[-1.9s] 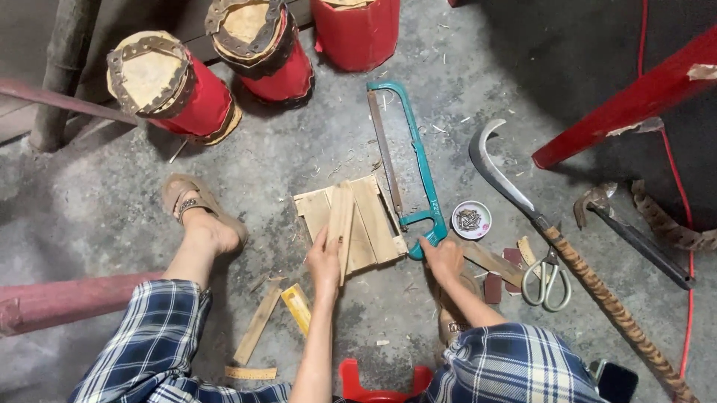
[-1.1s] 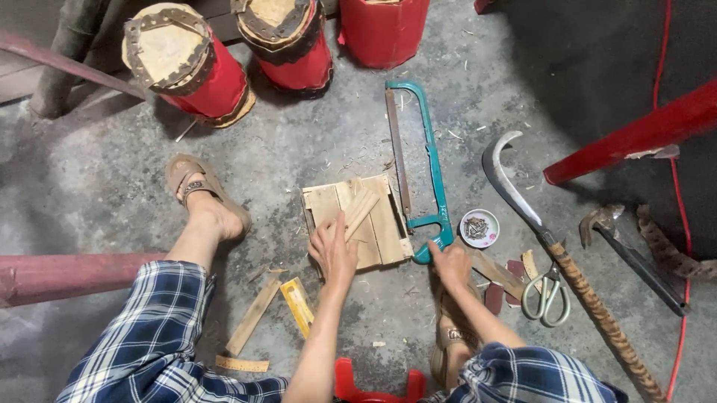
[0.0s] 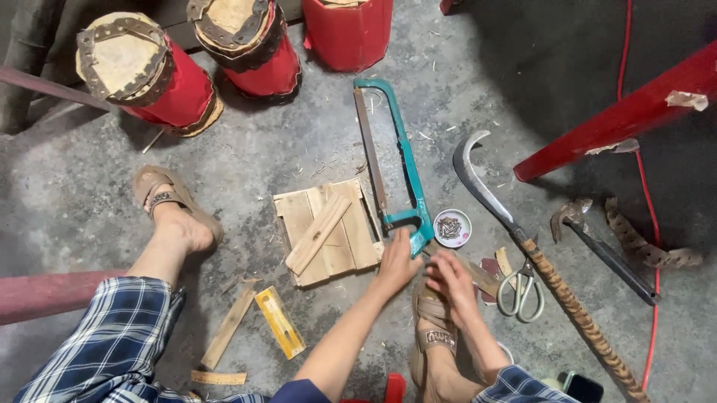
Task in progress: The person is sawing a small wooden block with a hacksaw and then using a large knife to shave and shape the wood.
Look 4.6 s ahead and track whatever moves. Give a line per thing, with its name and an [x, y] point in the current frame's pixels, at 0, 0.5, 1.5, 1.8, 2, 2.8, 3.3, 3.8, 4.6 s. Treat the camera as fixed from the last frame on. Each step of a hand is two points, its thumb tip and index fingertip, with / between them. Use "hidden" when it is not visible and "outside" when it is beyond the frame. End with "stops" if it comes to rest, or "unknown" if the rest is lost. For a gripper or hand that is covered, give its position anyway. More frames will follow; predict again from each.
teal hacksaw: [407, 154] [411, 177] [399, 189] [391, 187] [391, 184] [449, 192] [354, 179] [362, 173] [351, 186]
short pale wooden slat: [318, 234] [318, 234] [328, 206] [326, 204] [326, 204] [326, 204] [326, 204] [320, 203] [311, 211]
left hand: [419, 256]/[411, 235] [433, 277]/[424, 254] [330, 221]/[319, 195] [301, 224]/[266, 217] [311, 246]/[281, 241] [315, 269]/[287, 259] [312, 259]/[284, 240] [307, 221]/[304, 199] [307, 241]/[278, 237]
right hand: [441, 258]/[437, 252] [435, 239]/[433, 247] [417, 257]/[410, 273] [413, 263]/[407, 273] [412, 255]/[408, 260] [527, 227]/[539, 243] [385, 241]/[389, 251] [388, 249]/[389, 264] [380, 259]/[383, 271]

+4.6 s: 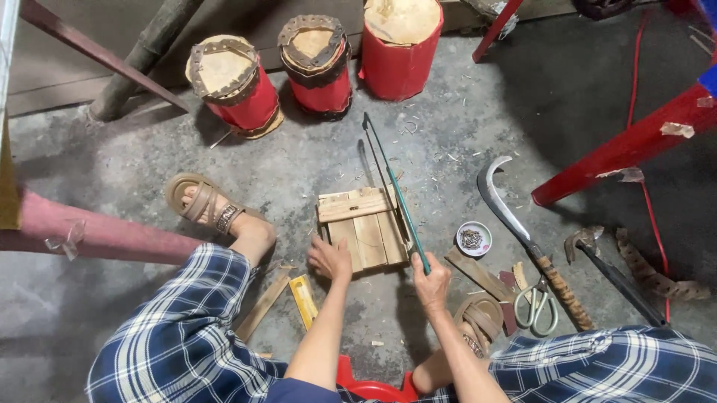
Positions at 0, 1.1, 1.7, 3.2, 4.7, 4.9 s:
teal hacksaw: [395, 188] [400, 198] [402, 190] [388, 198] [378, 192] [379, 191]
left hand: [345, 239]/[320, 232] [354, 261]/[326, 245] [352, 265]/[329, 244] [352, 225]/[347, 198] [370, 195]/[366, 183] [375, 189]/[366, 176]
right hand: [415, 254]/[416, 266] [411, 266]/[410, 270] [411, 264]/[411, 261] [401, 272]/[395, 268] [399, 262]/[394, 266] [397, 263]/[393, 265]

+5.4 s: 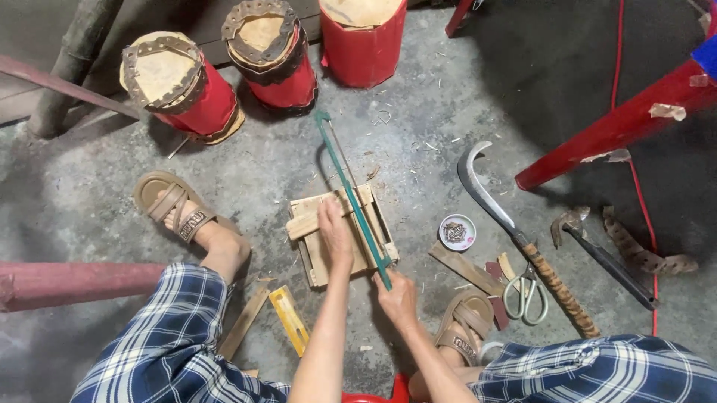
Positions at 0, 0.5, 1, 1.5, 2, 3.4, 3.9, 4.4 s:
teal hacksaw: [353, 201] [348, 196] [349, 198] [350, 197] [355, 202] [372, 201] [376, 196] [368, 192]
large hooked knife with wrapped handle: [529, 250] [529, 250] [531, 246] [533, 240] [534, 232] stops
left hand: [331, 200]/[331, 195] [353, 201]/[343, 189] [354, 200]/[344, 188] [357, 200]/[349, 190] [362, 205]/[351, 194] [347, 210]/[343, 196] [350, 206]/[345, 193] [353, 203]/[348, 191]
right hand: [378, 275]/[378, 282] [369, 282]/[375, 283] [518, 250]/[542, 244] [529, 245]/[544, 245] [446, 224]/[450, 214] [391, 274]/[387, 274] [390, 270]/[388, 269] [391, 268]/[387, 264]

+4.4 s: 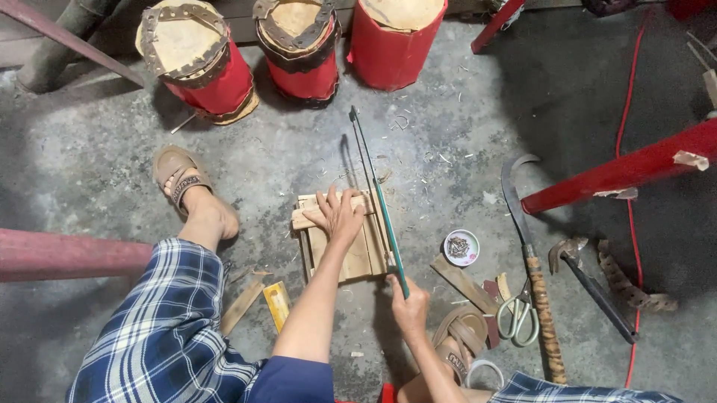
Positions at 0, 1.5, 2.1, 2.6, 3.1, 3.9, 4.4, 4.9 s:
teal hacksaw: [381, 201] [380, 190] [378, 190] [382, 202] [379, 166] [375, 157] [375, 177] [375, 174]
left hand: [359, 209]/[356, 196] [366, 207]/[354, 197] [367, 202]/[354, 198] [369, 200]/[355, 198] [371, 199]/[356, 197] [370, 202]/[355, 199] [368, 211]/[352, 200] [372, 204]/[354, 201]
right hand: [394, 281]/[390, 276] [388, 269]/[383, 264] [384, 265]/[380, 268] [389, 276]/[385, 281] [383, 240]/[378, 244] [380, 230]/[378, 237] [379, 247]/[379, 252] [377, 249]/[376, 251]

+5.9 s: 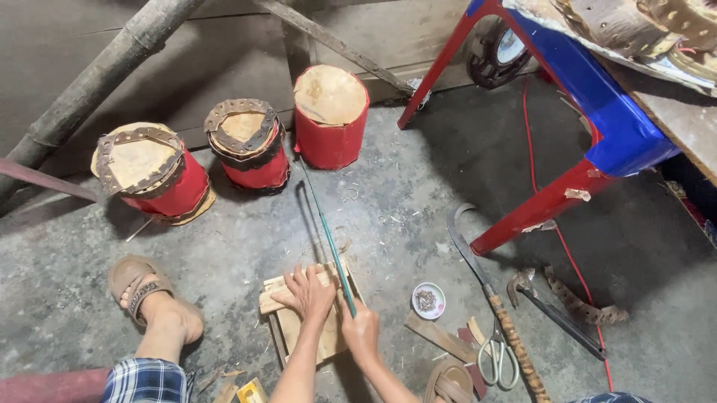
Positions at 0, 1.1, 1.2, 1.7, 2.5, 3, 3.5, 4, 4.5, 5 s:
teal hacksaw: [328, 235] [332, 243] [329, 236] [330, 233] [347, 249] [344, 254] [357, 248] [366, 256] [361, 253] [350, 252]
short pale wooden slat: [295, 291] [298, 291] [299, 290] [298, 288] [301, 281] [301, 292] [303, 292] [301, 306] [303, 295] [301, 290]
left hand: [337, 273]/[318, 272] [337, 278]/[320, 272] [336, 278]/[320, 271] [333, 276]/[319, 273] [329, 272]/[319, 264] [322, 300]/[310, 274] [317, 301]/[306, 277] [311, 300]/[306, 292] [317, 300]/[321, 280] [337, 281]/[325, 270]
right hand: [345, 308]/[347, 313] [350, 315]/[351, 321] [347, 307]/[348, 313] [344, 304]/[342, 310] [359, 321]/[356, 327] [362, 326]/[360, 334] [371, 323]/[366, 329] [377, 324]/[375, 331] [375, 323]/[371, 331] [369, 323]/[365, 332]

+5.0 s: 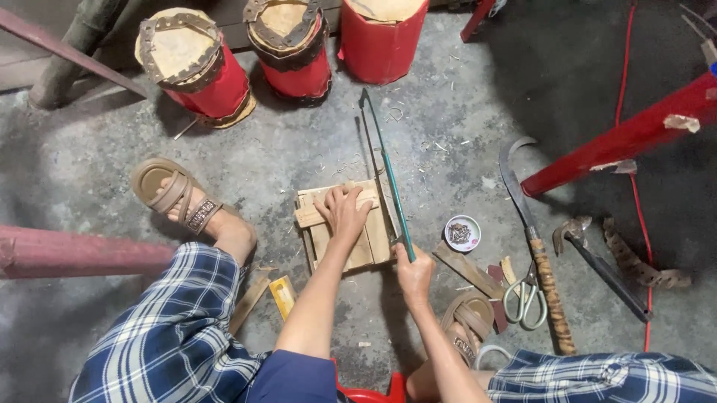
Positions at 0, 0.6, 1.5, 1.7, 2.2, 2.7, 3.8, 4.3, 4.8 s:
teal hacksaw: [389, 174] [386, 165] [378, 186] [374, 179] [376, 191] [376, 184] [374, 188] stops
short pale wooden slat: [335, 208] [333, 205] [331, 218] [331, 221] [332, 222] stops
right hand: [399, 246]/[395, 254] [395, 241]/[390, 247] [388, 253]/[387, 250] [387, 249]/[386, 249] [387, 258]/[388, 257] [388, 254]/[388, 253] [387, 258]/[388, 255] stops

